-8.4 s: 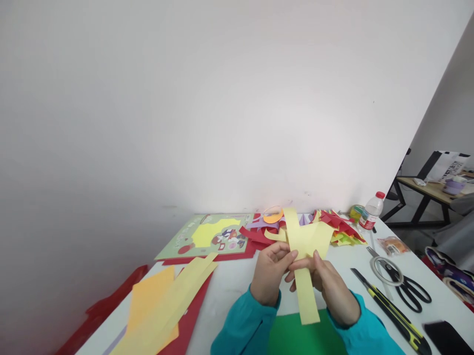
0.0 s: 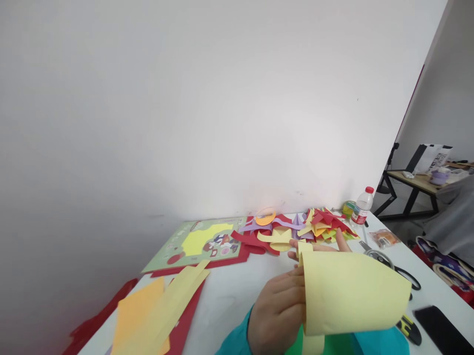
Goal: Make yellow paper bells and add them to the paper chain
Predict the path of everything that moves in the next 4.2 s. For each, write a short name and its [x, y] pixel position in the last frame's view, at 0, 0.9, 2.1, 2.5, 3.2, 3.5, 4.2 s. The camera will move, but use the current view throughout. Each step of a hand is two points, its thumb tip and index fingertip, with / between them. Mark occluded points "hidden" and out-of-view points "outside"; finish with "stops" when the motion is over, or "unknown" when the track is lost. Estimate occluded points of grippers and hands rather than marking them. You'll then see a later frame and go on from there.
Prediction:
yellow paper bell with strip: [345, 292] [263, 224] [273, 245] [282, 245] [298, 237] [300, 237] [303, 238]
left hand: [317, 308]/[332, 316] [263, 248]/[257, 233] [265, 243]/[265, 231] [270, 248]/[277, 232] [289, 257]/[290, 243] [295, 270]/[298, 257] [273, 266]/[267, 256]

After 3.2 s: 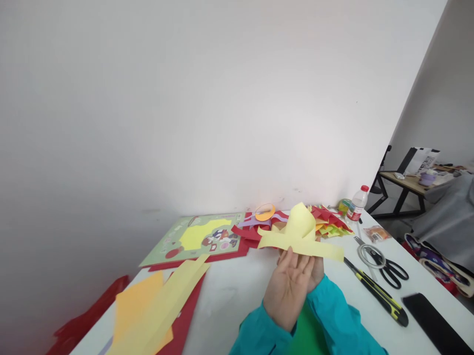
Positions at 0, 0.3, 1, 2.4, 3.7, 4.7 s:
yellow paper bell with strip: [299, 231] [301, 231] [303, 232] [295, 229] [302, 235] [292, 250]
left hand: [291, 248]/[292, 236] [296, 260]/[298, 249] [277, 256]/[271, 247] [297, 251]/[301, 243] [286, 255]/[291, 269] [290, 250]/[287, 270]

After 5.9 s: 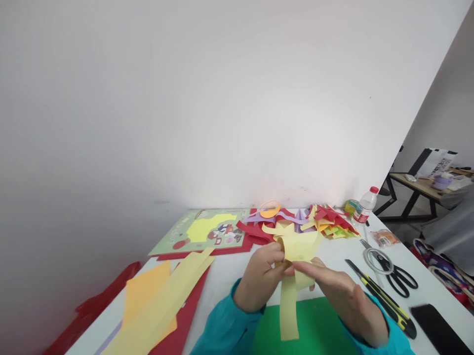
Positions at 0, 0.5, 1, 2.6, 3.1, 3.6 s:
yellow paper bell with strip: [298, 254] [291, 251] [296, 249] [304, 251] [305, 250] [294, 237]
left hand: [300, 261]/[295, 280] [290, 249]/[285, 273] [296, 253]/[293, 268] [299, 259]/[308, 273] unknown
right hand: [349, 285]/[295, 266] [354, 316]/[292, 275] [362, 244]/[319, 231] [330, 253]/[298, 260] [314, 265]/[296, 264] [327, 297]/[299, 305]

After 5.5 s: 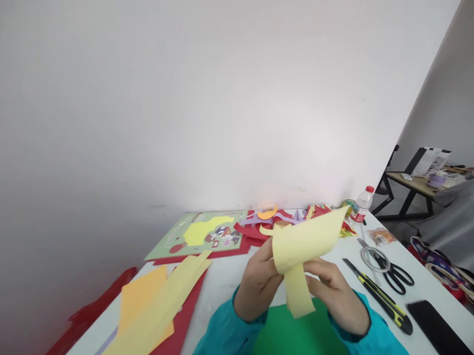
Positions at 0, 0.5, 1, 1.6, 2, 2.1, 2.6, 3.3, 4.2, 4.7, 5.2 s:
yellow paper bell with strip: [305, 247] [334, 268] [281, 236] [322, 259] [260, 217] [255, 209] [269, 232] [274, 226] [250, 224] [248, 224] [269, 217]
left hand: [293, 268]/[306, 253] [299, 280]/[320, 274] [274, 257]/[273, 241] [292, 272]/[311, 271] [264, 244]/[267, 240] [257, 230]/[260, 228] [265, 239]/[267, 231] [279, 242]/[276, 228] [252, 235]/[251, 227] [245, 236]/[244, 234] [265, 221]/[266, 214]

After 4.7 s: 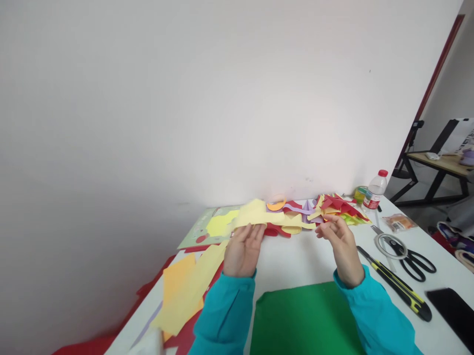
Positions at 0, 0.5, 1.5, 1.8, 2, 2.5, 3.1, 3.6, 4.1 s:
yellow paper bell with strip: [254, 215] [276, 208] [276, 207] [276, 206] [273, 209] stops
left hand: [251, 226]/[249, 225] [272, 212]/[272, 206] unknown
right hand: [323, 222]/[323, 218] [328, 220]/[328, 217] [332, 220]/[330, 214] [332, 219]/[331, 213] [333, 221]/[331, 221] [293, 263]/[297, 277] [251, 253]/[254, 255] [246, 239]/[248, 236] [245, 236]/[250, 231]

